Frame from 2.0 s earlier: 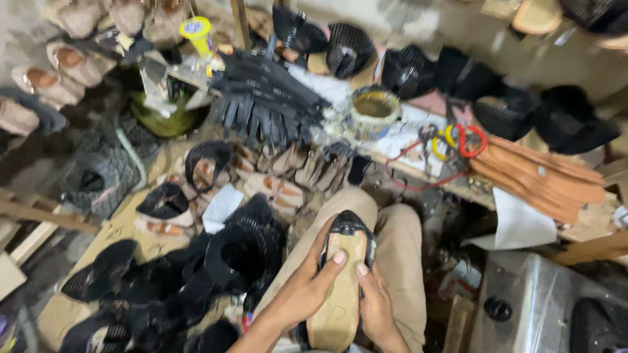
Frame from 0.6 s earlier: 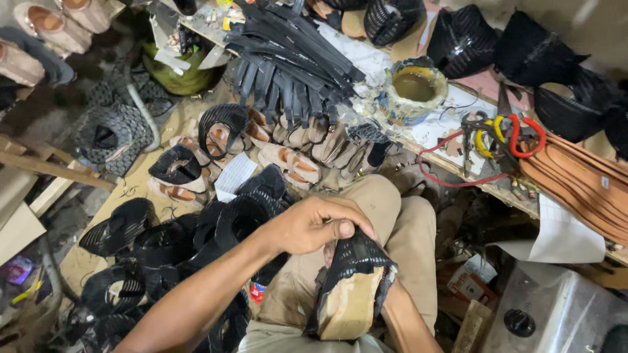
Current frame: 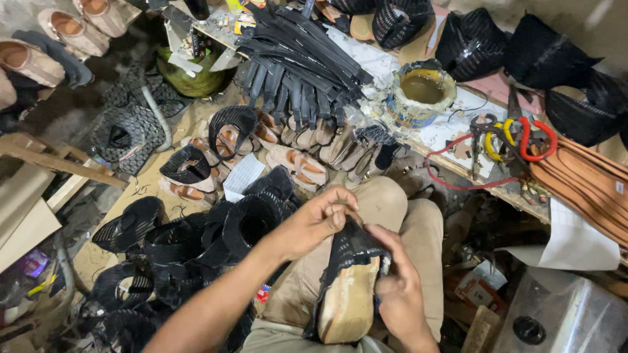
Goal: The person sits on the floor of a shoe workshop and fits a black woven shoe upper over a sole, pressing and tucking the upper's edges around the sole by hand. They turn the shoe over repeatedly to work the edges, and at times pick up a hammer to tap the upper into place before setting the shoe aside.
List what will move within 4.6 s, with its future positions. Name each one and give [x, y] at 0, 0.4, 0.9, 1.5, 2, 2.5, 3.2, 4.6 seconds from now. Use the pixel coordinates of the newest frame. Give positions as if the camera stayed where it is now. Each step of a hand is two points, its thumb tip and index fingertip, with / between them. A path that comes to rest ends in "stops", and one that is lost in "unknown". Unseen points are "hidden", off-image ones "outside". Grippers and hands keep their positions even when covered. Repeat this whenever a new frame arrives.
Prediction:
black woven shoe on a wooden last: [348, 284] [346, 291] [362, 309] [351, 298] [345, 304] [339, 308] [336, 304] [382, 228]
left hand: [343, 216]/[356, 210] [339, 217]/[358, 223] [355, 267]/[374, 257] [349, 240]/[365, 233] [350, 256]/[356, 233] [356, 270]/[348, 234] [349, 260]/[343, 228] [371, 176]/[350, 149]
right hand: [370, 267]/[370, 234] [361, 269]/[367, 256] [376, 323]/[395, 287] [366, 273]/[377, 266] [362, 281]/[363, 270] [363, 298]/[364, 288] [364, 316]/[356, 288] [377, 257]/[411, 208]

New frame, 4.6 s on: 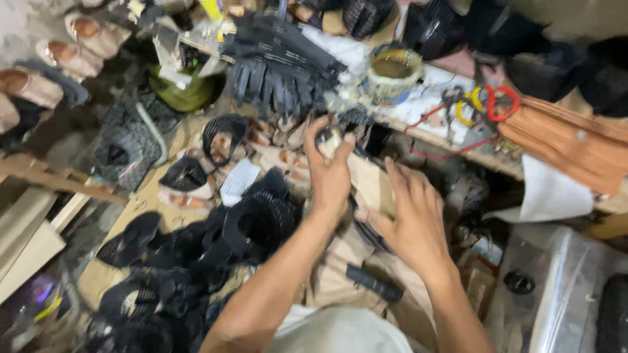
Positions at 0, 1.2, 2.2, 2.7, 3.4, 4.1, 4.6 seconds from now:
black woven shoe on a wooden last: [365, 186] [408, 200] [403, 198] [404, 206] [408, 200] [390, 208] [396, 205]
hammer with a black grip: [361, 277] [361, 277] [361, 277] [388, 228] [420, 217] [363, 246] [363, 246]
left hand: [351, 141]/[329, 120] [386, 173]/[381, 159] [373, 196]/[370, 163] [371, 204]/[369, 173] [369, 208]/[373, 171] [356, 215]/[363, 174] [379, 152]/[383, 139]
right hand: [364, 213]/[388, 163] [391, 191]/[393, 189] [390, 196]/[386, 172] [384, 256]/[387, 234] [405, 223]/[413, 206] [395, 240]/[407, 188] [409, 227]/[418, 189]

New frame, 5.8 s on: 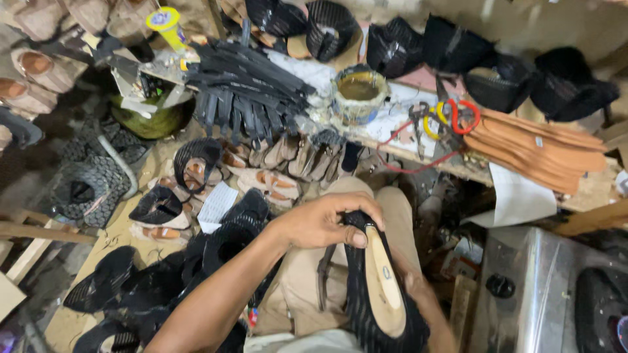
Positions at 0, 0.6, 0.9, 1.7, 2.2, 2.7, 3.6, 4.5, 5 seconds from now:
black woven shoe on a wooden last: [381, 279] [376, 258] [380, 255] [317, 230] [367, 248] [334, 256] outside [353, 205] [368, 203]
left hand: [367, 246]/[382, 228] [370, 238]/[373, 207] [372, 246]/[371, 209] [314, 249]/[295, 217] [363, 302]/[361, 229] [327, 182]/[333, 162] [485, 266]/[498, 260] [327, 189]/[318, 166] [341, 185]/[344, 168]
right hand: [401, 273]/[386, 243] [374, 272]/[402, 238] [379, 271]/[410, 239] [343, 220]/[325, 200] [360, 219]/[339, 207] [360, 212]/[339, 210] outside [342, 221]/[352, 175] [355, 211]/[364, 173]

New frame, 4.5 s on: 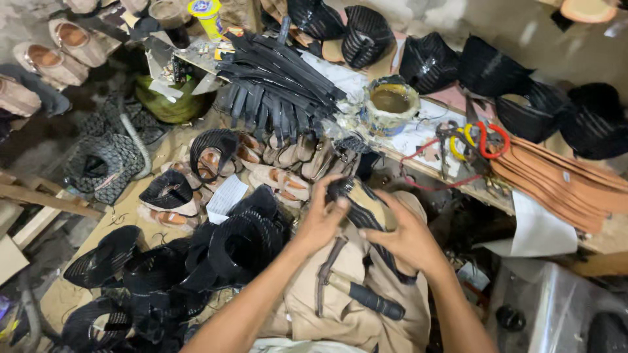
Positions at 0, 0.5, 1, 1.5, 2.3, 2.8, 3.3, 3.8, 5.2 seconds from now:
black woven shoe on a wooden last: [373, 218] [388, 218] [389, 220] [391, 221] [373, 261] [344, 283] [341, 285] [342, 285] [376, 238]
left hand: [348, 199]/[340, 173] [362, 196]/[367, 180] [362, 198]/[367, 182] [366, 205]/[367, 184] [381, 169]/[392, 188] [386, 194]/[386, 216] [377, 198]/[373, 217] [380, 198]/[378, 216] [372, 140]/[373, 163]
right hand: [360, 233]/[375, 188] [374, 224]/[388, 187] [371, 229]/[387, 193] [369, 229]/[392, 197] [388, 230]/[405, 206] [395, 231]/[390, 221] [391, 235]/[386, 225] [391, 237]/[389, 229] [401, 202]/[407, 177]

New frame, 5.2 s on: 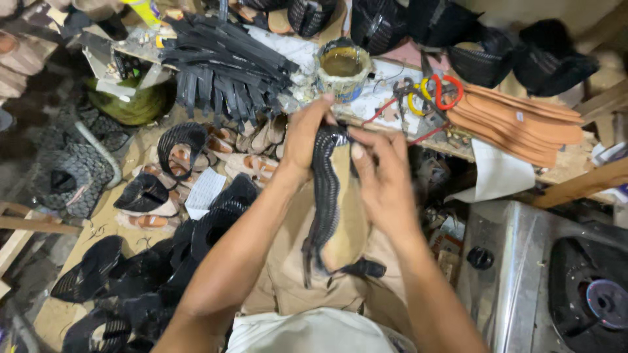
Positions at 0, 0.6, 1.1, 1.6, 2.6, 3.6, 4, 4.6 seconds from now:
black woven shoe on a wooden last: [338, 201] [379, 195] [376, 194] [367, 191] [380, 195] [394, 206] [391, 206] [402, 208]
hammer with a black grip: [353, 267] [353, 267] [442, 206] [379, 190] [382, 203] [390, 226] [382, 215] [331, 304]
left hand: [321, 106]/[327, 129] [352, 201]/[347, 171] [349, 205]/[340, 171] [349, 211]/[344, 173] [348, 206]/[346, 169] [356, 225]/[355, 186] [351, 220]/[349, 180] [371, 230]/[392, 183]
right hand: [352, 161]/[355, 136] [356, 231]/[360, 214] [430, 204]/[410, 197] [373, 195]/[371, 174] [389, 215]/[390, 199] [392, 245]/[397, 219] [383, 236]/[384, 218] [334, 315]/[326, 284]

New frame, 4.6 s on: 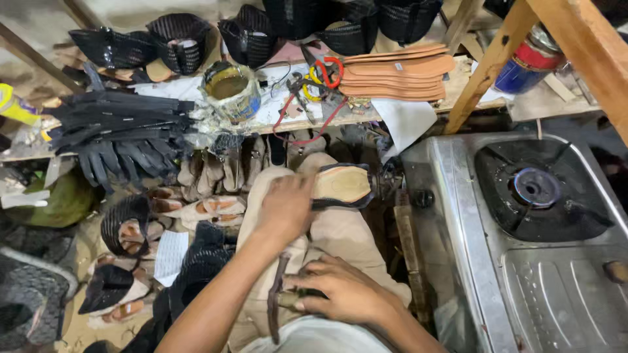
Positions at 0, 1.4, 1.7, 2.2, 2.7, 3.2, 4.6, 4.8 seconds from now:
black woven shoe on a wooden last: [332, 186] [291, 254] [290, 257] [290, 262] [291, 265] [293, 264] [302, 260] [302, 257]
hammer with a black grip: [297, 300] [304, 312] stops
left hand: [315, 217]/[313, 168] [265, 228]/[286, 224] [262, 228]/[281, 222] [251, 224]/[271, 224] [250, 229]/[271, 229] [248, 236]/[269, 247] [273, 224]/[282, 223] [273, 221]/[281, 221]
right hand: [304, 309]/[288, 284] [303, 218]/[296, 209] [310, 224]/[311, 218] [316, 215]/[312, 219] [312, 222]/[305, 222] [318, 224]/[309, 231] [321, 211]/[318, 183] [320, 214]/[316, 183]

